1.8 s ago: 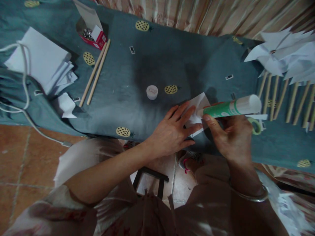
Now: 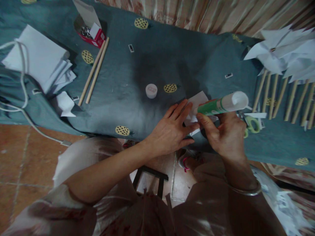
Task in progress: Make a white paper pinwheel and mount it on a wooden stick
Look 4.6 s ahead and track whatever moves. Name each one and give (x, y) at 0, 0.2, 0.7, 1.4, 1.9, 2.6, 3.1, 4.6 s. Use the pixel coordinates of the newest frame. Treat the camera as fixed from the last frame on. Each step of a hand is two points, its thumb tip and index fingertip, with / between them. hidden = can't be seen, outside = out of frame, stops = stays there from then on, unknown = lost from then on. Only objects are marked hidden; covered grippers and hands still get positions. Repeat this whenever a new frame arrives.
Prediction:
green and white glue stick: (220, 106) (221, 104) (231, 104) (233, 106) (228, 103) (220, 108) (224, 110) (269, 101)
right hand: (199, 115)/(204, 112) (199, 114)/(204, 111) (205, 112)/(208, 110) (206, 115)/(209, 113) (202, 111)/(206, 110) (198, 117)/(204, 116) (201, 118)/(204, 117) (236, 105)/(238, 105)

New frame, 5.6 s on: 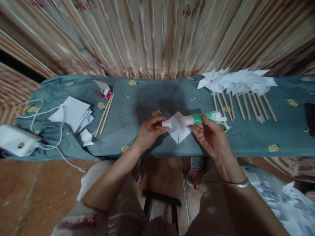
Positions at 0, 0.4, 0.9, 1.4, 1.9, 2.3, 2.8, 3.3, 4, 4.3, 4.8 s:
green and white glue stick: (201, 119) (195, 120) (193, 122) (186, 123) (179, 124) (176, 124) (142, 109) stops
white glue stick cap: (167, 123) (169, 123) (170, 124) (169, 125) (163, 127) (159, 128) (130, 116) stops
left hand: (171, 129)/(168, 122) (174, 130)/(170, 122) (175, 132)/(170, 122) (173, 133)/(169, 123) (167, 133)/(166, 125) (168, 132)/(166, 124) (137, 116)/(135, 111) (175, 140)/(178, 137) (174, 138)/(177, 137) (178, 143)/(177, 143) (176, 142)/(181, 140)
right hand: (203, 116)/(201, 118) (194, 120)/(195, 122) (192, 122)/(194, 125) (183, 122)/(181, 124) (175, 123)/(176, 124) (171, 123)/(171, 124) (187, 126)/(187, 123) (191, 138)/(182, 133) (190, 140)/(183, 135) (184, 144)/(182, 141) (183, 139)/(181, 141)

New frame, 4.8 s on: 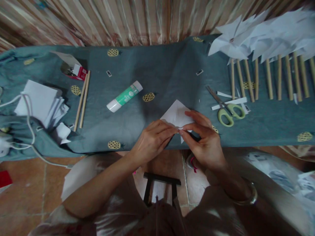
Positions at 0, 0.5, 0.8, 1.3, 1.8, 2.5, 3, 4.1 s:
white slit pinwheel paper: (177, 119) (177, 119) (177, 119) (177, 119) (177, 119) (177, 119) (172, 124) (178, 131)
left hand: (173, 136)/(179, 133) (174, 134)/(179, 132) (174, 133)/(179, 131) (174, 133)/(179, 131) (174, 133)/(178, 132) (174, 134)/(178, 132) (165, 128)/(169, 127) (175, 145)/(175, 143)
right hand: (182, 131)/(180, 133) (182, 130)/(182, 130) (182, 130)/(181, 131) (185, 130)/(179, 124) (185, 132)/(173, 125) (188, 131)/(176, 122) (192, 132)/(184, 124) (186, 139)/(184, 140)

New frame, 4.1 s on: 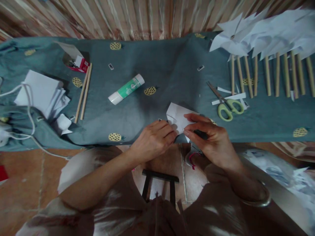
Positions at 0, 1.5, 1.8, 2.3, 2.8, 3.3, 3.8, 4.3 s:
white slit pinwheel paper: (179, 121) (179, 120) (180, 120) (179, 121) (179, 120) (179, 119) (179, 118) (174, 117)
left hand: (175, 137)/(175, 135) (177, 138)/(179, 135) (177, 138)/(179, 136) (178, 137)/(179, 135) (177, 137)/(178, 134) (177, 137)/(178, 135) (177, 136)/(179, 133) (165, 122)/(167, 122)
right hand: (186, 131)/(184, 132) (184, 129)/(183, 130) (185, 129)/(183, 130) (186, 131)/(179, 126) (186, 132)/(177, 126) (185, 133)/(174, 125) (190, 133)/(177, 124) (194, 127)/(186, 118)

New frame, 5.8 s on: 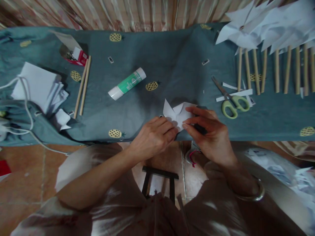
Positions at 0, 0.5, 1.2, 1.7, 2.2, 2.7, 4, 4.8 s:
right hand: (186, 125)/(184, 126) (183, 122)/(182, 124) (182, 123)/(181, 123) (183, 123)/(181, 123) (182, 125)/(178, 123) (185, 128)/(173, 121) (194, 119)/(192, 115) (193, 130)/(189, 125)

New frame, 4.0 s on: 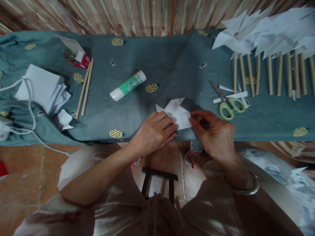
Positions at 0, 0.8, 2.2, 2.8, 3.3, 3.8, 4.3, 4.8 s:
left hand: (176, 134)/(175, 129) (174, 131)/(172, 131) (175, 135)/(171, 134) (173, 132)/(171, 131) (170, 135)/(170, 132) (171, 134)/(173, 130) (176, 134)/(174, 131) (172, 134)/(175, 133)
right hand: (192, 119)/(190, 116) (191, 130)/(187, 125) (187, 130)/(185, 131) (182, 129)/(180, 128) (182, 135)/(181, 128) (183, 134)/(182, 128) (183, 133)/(179, 127) (192, 135)/(189, 127)

